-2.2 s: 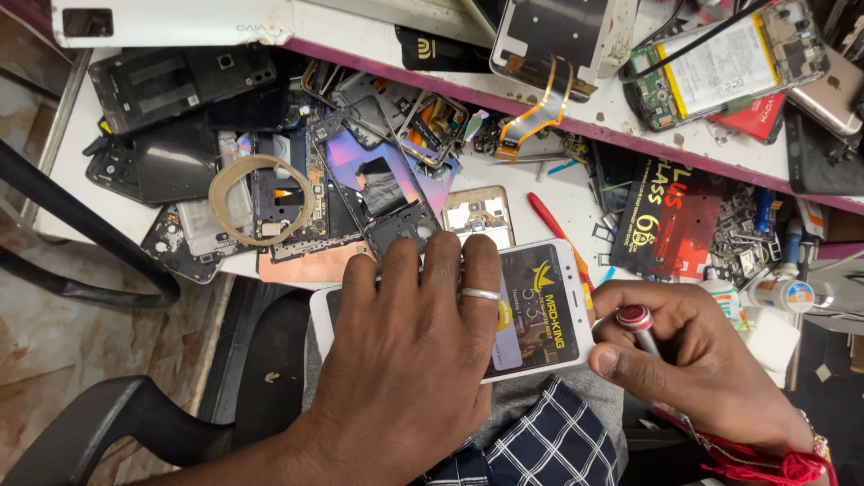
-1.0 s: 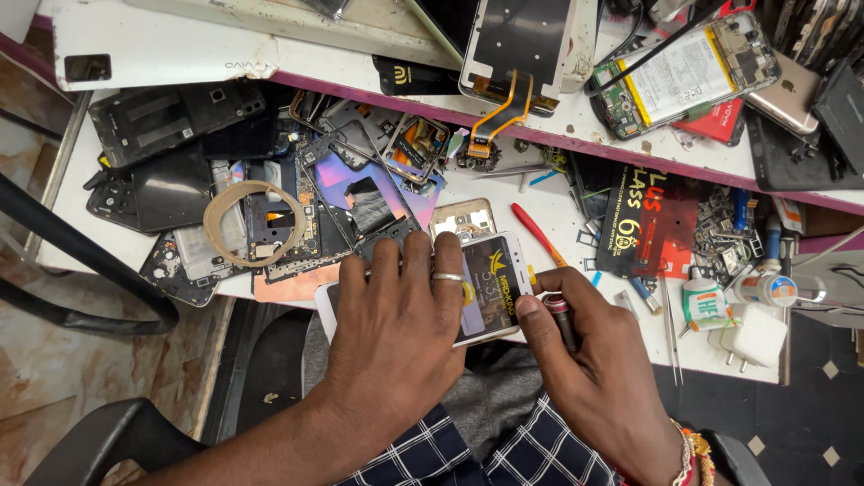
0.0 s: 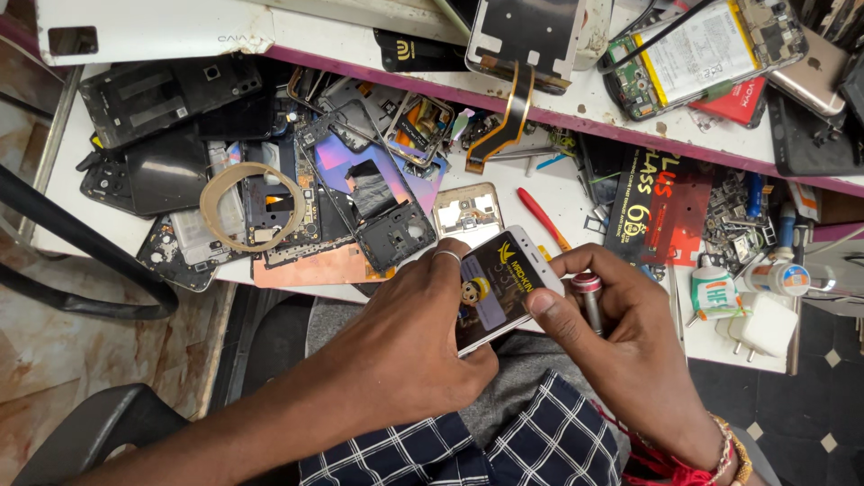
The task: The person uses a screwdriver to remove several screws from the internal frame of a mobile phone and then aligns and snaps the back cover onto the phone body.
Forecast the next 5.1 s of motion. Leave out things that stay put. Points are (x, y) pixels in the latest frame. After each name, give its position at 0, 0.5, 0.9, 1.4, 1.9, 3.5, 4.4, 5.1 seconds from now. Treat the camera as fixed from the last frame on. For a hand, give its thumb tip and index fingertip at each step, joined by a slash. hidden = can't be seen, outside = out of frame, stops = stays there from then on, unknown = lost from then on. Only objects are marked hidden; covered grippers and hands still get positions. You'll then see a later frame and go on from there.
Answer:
white smartphone with exposed back: (466, 305) (481, 311) (492, 319) (536, 389) (552, 443) hidden (416, 251) (385, 231)
silver screwdriver with red cap: (590, 305) (598, 298) hidden hidden hidden (655, 251) (613, 244) (517, 245)
left hand: (476, 354)/(443, 255) (498, 373)/(465, 257) (491, 370)/(515, 308) (533, 445)/(548, 338) (494, 480)/(510, 379) unknown
right hand: (538, 298)/(542, 288) (548, 292)/(553, 292) (622, 234)/(590, 255) (606, 361)/(636, 315) (699, 476)/(690, 423) (661, 218)/(677, 212) (590, 251)/(610, 236) (514, 251)/(525, 243)

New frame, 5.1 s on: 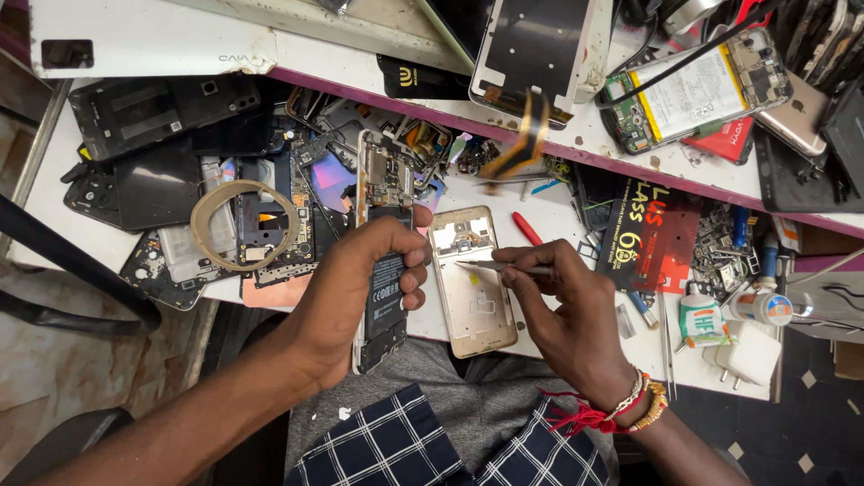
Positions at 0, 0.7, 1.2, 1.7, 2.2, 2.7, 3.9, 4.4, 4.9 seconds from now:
white smartphone with exposed back: (383, 254) (395, 263) (405, 269) (449, 334) (455, 344) (456, 344) (452, 347) (458, 358) (452, 357)
silver screwdriver with red cap: (513, 269) (505, 269) (586, 254) (697, 313) (680, 332) (678, 335) (650, 376) (654, 391) (631, 389)
left hand: (409, 238)/(434, 223) (420, 250)/(437, 234) (426, 257)/(455, 247) (447, 332)/(531, 314) (454, 346)/(543, 332) (458, 345)/(539, 330) (468, 356)/(531, 326) (485, 372)/(533, 338) (478, 366)/(524, 337)
right hand: (510, 275)/(521, 267) (501, 277)/(508, 270) (590, 253)/(601, 248) (712, 315)/(761, 301) (688, 336)/(735, 306) (680, 332)/(728, 306) (654, 392)/(662, 396) (630, 394)/(645, 370) (602, 375)/(662, 352)

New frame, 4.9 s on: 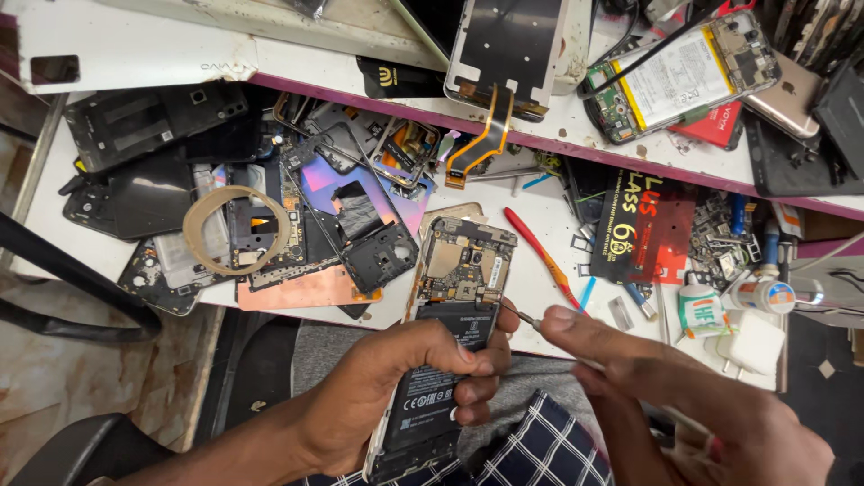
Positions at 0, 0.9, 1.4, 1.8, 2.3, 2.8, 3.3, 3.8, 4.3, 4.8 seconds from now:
white smartphone with exposed back: (439, 351) (441, 335) (388, 256) (357, 241) (368, 248) (388, 263) (385, 263) (395, 274) (448, 342) (391, 260)
silver screwdriver with red cap: (614, 378) (607, 337) (586, 252) (488, 265) (510, 253) (521, 251) (510, 252) (550, 251) (608, 277) (591, 267)
left hand: (463, 360)/(511, 330) (455, 335)/(505, 320) (413, 256)/(440, 240) (377, 221)/(396, 219) (392, 231)/(410, 225) (413, 246)/(430, 243) (411, 250)/(428, 245) (422, 266)/(436, 257) (457, 335)/(508, 329) (408, 247)/(436, 241)
right hand: (585, 364)/(645, 340) (563, 343)/(616, 325) (573, 259)/(599, 253) (485, 270)/(494, 263) (510, 253)/(520, 245) (522, 249)/(531, 245) (508, 252)/(517, 248) (559, 244)/(569, 241) (621, 266)/(625, 257) (589, 262)/(604, 255)

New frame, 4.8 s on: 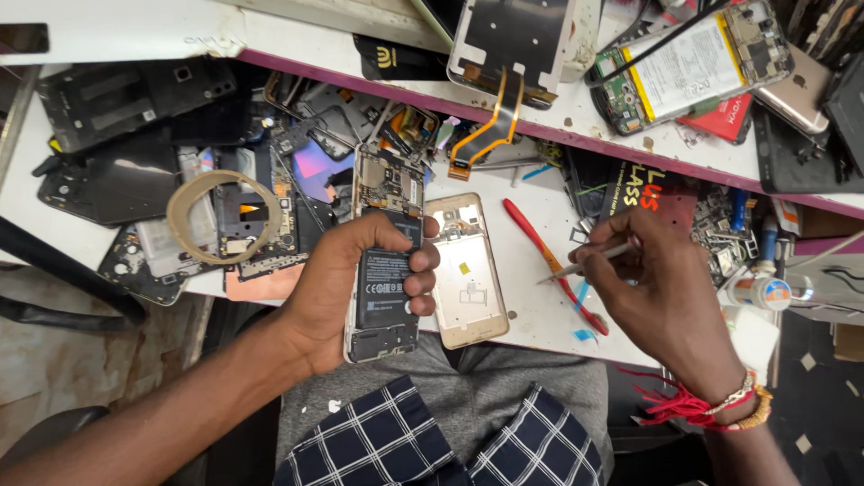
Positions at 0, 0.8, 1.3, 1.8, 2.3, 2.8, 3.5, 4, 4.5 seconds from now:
white smartphone with exposed back: (385, 254) (394, 263) (416, 292) (446, 338) (400, 274) (407, 279) (425, 319) (440, 348) (443, 351)
silver screwdriver with red cap: (589, 262) (606, 276) (612, 262) (624, 280) (534, 278) (533, 274) (582, 269) (575, 281) (569, 284)
left hand: (402, 241)/(431, 235) (413, 252)/(445, 245) (437, 288)/(460, 281) (466, 343)/(497, 332) (422, 271)/(444, 260) (428, 277)/(451, 266) (453, 319)/(469, 312) (470, 359)/(487, 354) (473, 363)/(490, 359)
right hand: (587, 256)/(602, 249) (602, 267)/(614, 255) (614, 252)/(622, 236) (631, 262)/(643, 248) (530, 274)/(540, 262) (526, 268)/(536, 256) (587, 258)/(595, 247) (576, 270)/(584, 260) (569, 272)/(577, 262)

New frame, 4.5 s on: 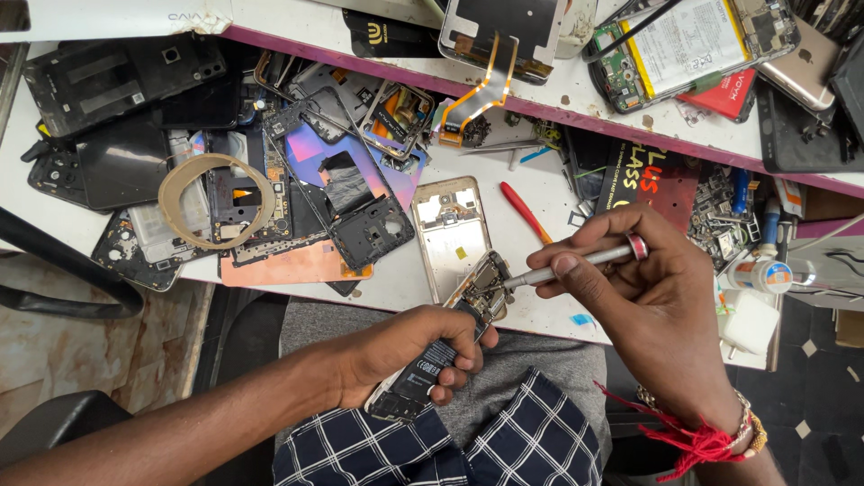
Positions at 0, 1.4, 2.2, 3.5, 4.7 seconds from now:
left hand: (469, 350)/(487, 346) (469, 346)/(499, 346) (471, 348)/(503, 345) stops

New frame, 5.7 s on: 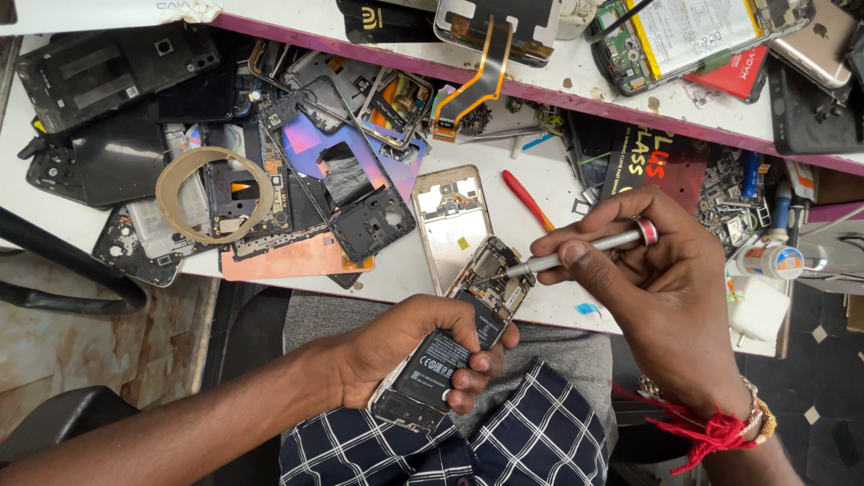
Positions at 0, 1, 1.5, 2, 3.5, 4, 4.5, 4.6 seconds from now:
white smartphone with exposed back: (450, 336) (450, 334) (449, 332) (447, 330) (446, 332) (442, 326) (439, 320) (436, 316)
silver screwdriver with red cap: (572, 255) (572, 256) (571, 250) (571, 250) (542, 314) (546, 295) (542, 302) (533, 289)
left hand: (474, 344)/(505, 343) (473, 337)/(507, 339) (473, 336)/(508, 338) (471, 333)/(507, 337) (474, 331)/(494, 336) (471, 332)/(502, 326) (469, 323)/(491, 321) (469, 319)/(488, 317)
right hand: (574, 245)/(583, 231) (568, 250)/(581, 232) (569, 250)/(582, 226) (573, 249)/(587, 223) (509, 319)/(556, 302) (530, 317)/(569, 275) (521, 313)/(556, 271) (518, 335)/(551, 268)

